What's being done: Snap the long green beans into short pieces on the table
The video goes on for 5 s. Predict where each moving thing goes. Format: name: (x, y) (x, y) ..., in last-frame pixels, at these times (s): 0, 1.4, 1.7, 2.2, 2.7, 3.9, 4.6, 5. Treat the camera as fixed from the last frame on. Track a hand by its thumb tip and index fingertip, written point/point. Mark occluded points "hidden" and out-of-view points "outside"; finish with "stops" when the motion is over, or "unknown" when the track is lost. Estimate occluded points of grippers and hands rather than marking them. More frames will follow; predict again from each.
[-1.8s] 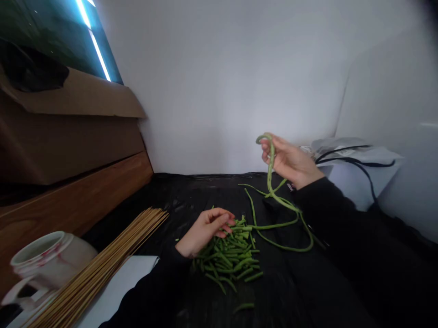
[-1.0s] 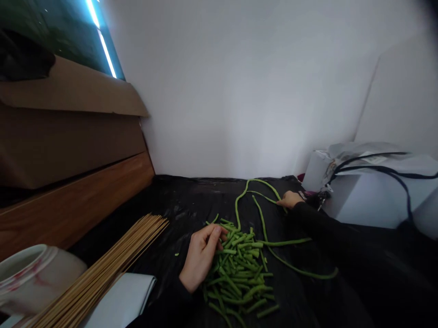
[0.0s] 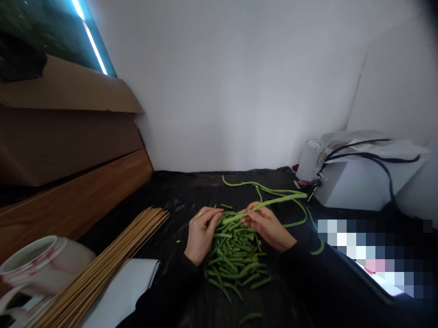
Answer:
long green bean: (300, 195) (293, 221) (295, 219) (300, 220) (295, 221) (296, 217) (289, 217) (286, 222)
handful of short green bean pieces: hidden hidden hidden hidden hidden (219, 243) (211, 229) (207, 225)
left hand: (221, 213)/(225, 212) (216, 215)/(217, 218) (204, 207)/(206, 210) (219, 207)/(222, 214) (225, 223)/(227, 228) (239, 244)/(244, 261) (232, 227)/(231, 235) (223, 219)/(225, 224)
right hand: (249, 211)/(249, 212) (241, 217)/(240, 220) (244, 215)/(244, 219) (251, 210)/(250, 212) (247, 215)/(245, 218) (255, 234)/(257, 239) (251, 213)/(251, 213) (247, 216)/(246, 215)

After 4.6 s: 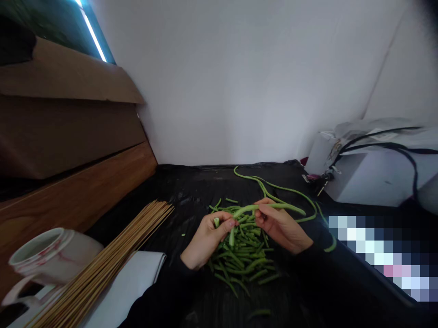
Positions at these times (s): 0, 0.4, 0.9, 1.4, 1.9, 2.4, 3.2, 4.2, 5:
long green bean: (301, 211) (298, 217) (294, 219) (295, 217) (301, 215) (303, 211) (319, 229) (306, 222) (305, 215)
handful of short green bean pieces: (217, 222) (212, 219) (208, 218) (206, 217) (211, 220) (204, 217) (235, 251) (222, 223) (207, 228)
left hand: (239, 220)/(237, 228) (229, 212)/(231, 218) (224, 209)/(225, 214) (222, 206)/(224, 213) (233, 213)/(226, 218) (224, 209)/(221, 215) (262, 261)/(259, 264) (236, 222)/(235, 220) (215, 205)/(216, 211)
right hand: (258, 207)/(259, 206) (254, 210)/(253, 208) (247, 216)/(246, 213) (240, 223)/(240, 222) (253, 210)/(250, 208) (254, 209)/(252, 210) (246, 214)/(248, 214) (259, 207)/(259, 208) (262, 203)/(259, 206)

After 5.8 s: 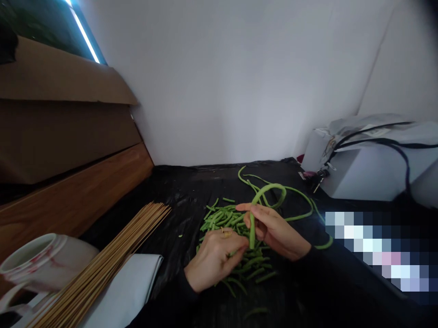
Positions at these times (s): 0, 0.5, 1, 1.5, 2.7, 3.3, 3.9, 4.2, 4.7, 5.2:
long green bean: (281, 188) (275, 187) (284, 192) (281, 195) (287, 208) (291, 201) (287, 198) (279, 191) (266, 189) (277, 195)
handful of short green bean pieces: (207, 228) (210, 228) (189, 215) (207, 209) (216, 214) (207, 216) (225, 221) (233, 229) (228, 224) (224, 219)
left hand: (246, 247)/(252, 257) (223, 219)/(226, 225) (197, 213)/(195, 215) (221, 209)/(217, 214) (234, 208)/(235, 210) (210, 193)/(211, 203) (242, 221)/(242, 225) (242, 228)/(246, 231) (251, 237)/(255, 239) (230, 216)/(234, 216)
right hand: (251, 206)/(239, 209) (247, 208)/(239, 216) (253, 204)/(247, 207) (247, 210)/(244, 217) (255, 202)/(254, 208) (262, 196)/(258, 199) (259, 200)/(251, 200) (255, 203)/(244, 202) (251, 212)/(239, 213) (252, 208)/(245, 212)

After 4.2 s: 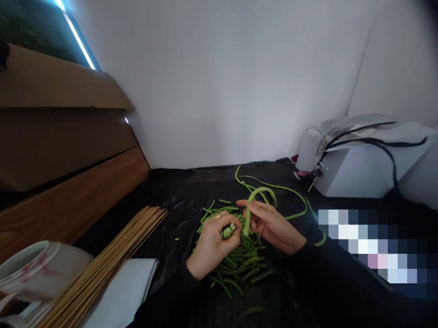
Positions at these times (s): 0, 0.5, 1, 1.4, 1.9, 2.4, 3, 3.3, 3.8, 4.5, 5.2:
long green bean: (271, 191) (258, 190) (270, 195) (273, 192) (270, 193) (272, 206) (277, 209) (278, 209) (280, 209) (276, 205) (271, 205)
handful of short green bean pieces: (228, 231) (223, 226) (218, 221) (193, 208) (191, 210) (226, 230) (224, 231) (218, 227) (209, 219) hidden hidden
left hand: (237, 229)/(240, 233) (245, 238)/(249, 239) (225, 218)/(228, 218) (199, 204)/(200, 206) (197, 208)/(198, 204) (247, 237)/(237, 234) (240, 229)/(242, 229) (236, 222)/(239, 218) (210, 203)/(215, 199) (240, 230)/(241, 211) (238, 229)/(244, 233)
right hand: (248, 204)/(238, 204) (245, 213)/(233, 214) (246, 209)/(239, 213) (250, 203)/(245, 207) (243, 210)/(239, 214) (235, 222)/(238, 227) (244, 210)/(246, 216) (247, 207)/(249, 216) (249, 206)/(248, 209) (252, 204)/(249, 203) (248, 205)/(243, 213)

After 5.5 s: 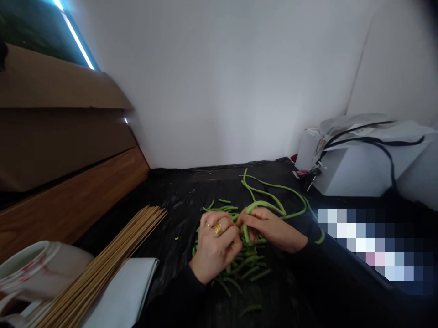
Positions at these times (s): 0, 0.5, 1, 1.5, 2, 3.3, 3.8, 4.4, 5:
long green bean: (270, 206) (272, 206) (276, 206) (275, 201) (269, 187) (264, 194) (267, 194) (262, 193) (252, 193)
handful of short green bean pieces: hidden hidden hidden hidden hidden hidden hidden (220, 220) (230, 227)
left hand: (234, 232)/(240, 238) (201, 206)/(203, 209) (200, 205)/(202, 200) (241, 222)/(241, 207) (237, 224)/(240, 219) (231, 215)/(235, 212) (226, 210)/(229, 205) (237, 221)/(237, 217) (238, 225)/(241, 229)
right hand: (242, 216)/(238, 226) (240, 219)/(236, 222) (239, 218)/(241, 221) (245, 206)/(241, 210) (244, 212)/(245, 216) (241, 214)/(241, 221) (247, 208)/(247, 207) (250, 209)/(251, 207) (246, 210)/(242, 204)

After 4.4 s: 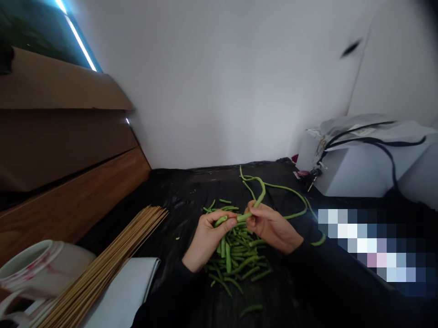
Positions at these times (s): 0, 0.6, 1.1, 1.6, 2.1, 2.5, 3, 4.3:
long green bean: (262, 193) (252, 193) (230, 197) (243, 196) (240, 191) (256, 196) (267, 195) (268, 196)
handful of short green bean pieces: (220, 220) (230, 228) (231, 228) (208, 213) (222, 223) (227, 226) (229, 226) (220, 223)
left hand: (237, 221)/(237, 218) (237, 225)/(241, 229) (231, 230)/(237, 228) (213, 210)/(216, 207) (239, 225)/(236, 224) (240, 226)/(242, 228) (239, 227)/(242, 222) (241, 226)/(239, 222)
right hand: (250, 209)/(251, 208) (246, 211)/(242, 204) (238, 231)/(227, 225) (240, 222)/(237, 216) (233, 230)/(227, 214) (245, 212)/(244, 215) (248, 207)/(249, 213) (248, 206)/(248, 212)

